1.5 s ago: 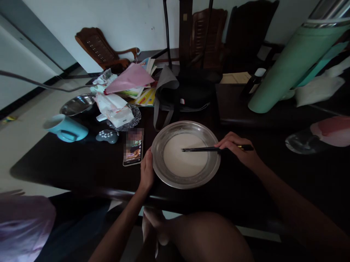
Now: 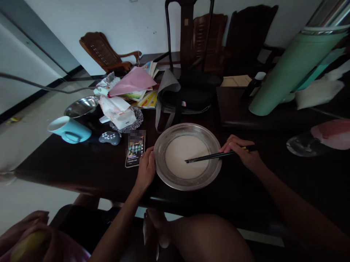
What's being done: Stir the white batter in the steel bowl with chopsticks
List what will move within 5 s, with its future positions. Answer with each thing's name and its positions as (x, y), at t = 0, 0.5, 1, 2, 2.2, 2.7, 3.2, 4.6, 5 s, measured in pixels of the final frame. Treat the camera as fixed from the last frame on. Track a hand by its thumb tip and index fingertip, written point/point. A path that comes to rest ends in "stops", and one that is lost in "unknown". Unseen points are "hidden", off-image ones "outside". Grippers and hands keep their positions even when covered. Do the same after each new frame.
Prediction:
left hand: (153, 151)/(159, 149) (152, 150)/(156, 156) (153, 153)/(159, 155) (152, 155)/(161, 149) stops

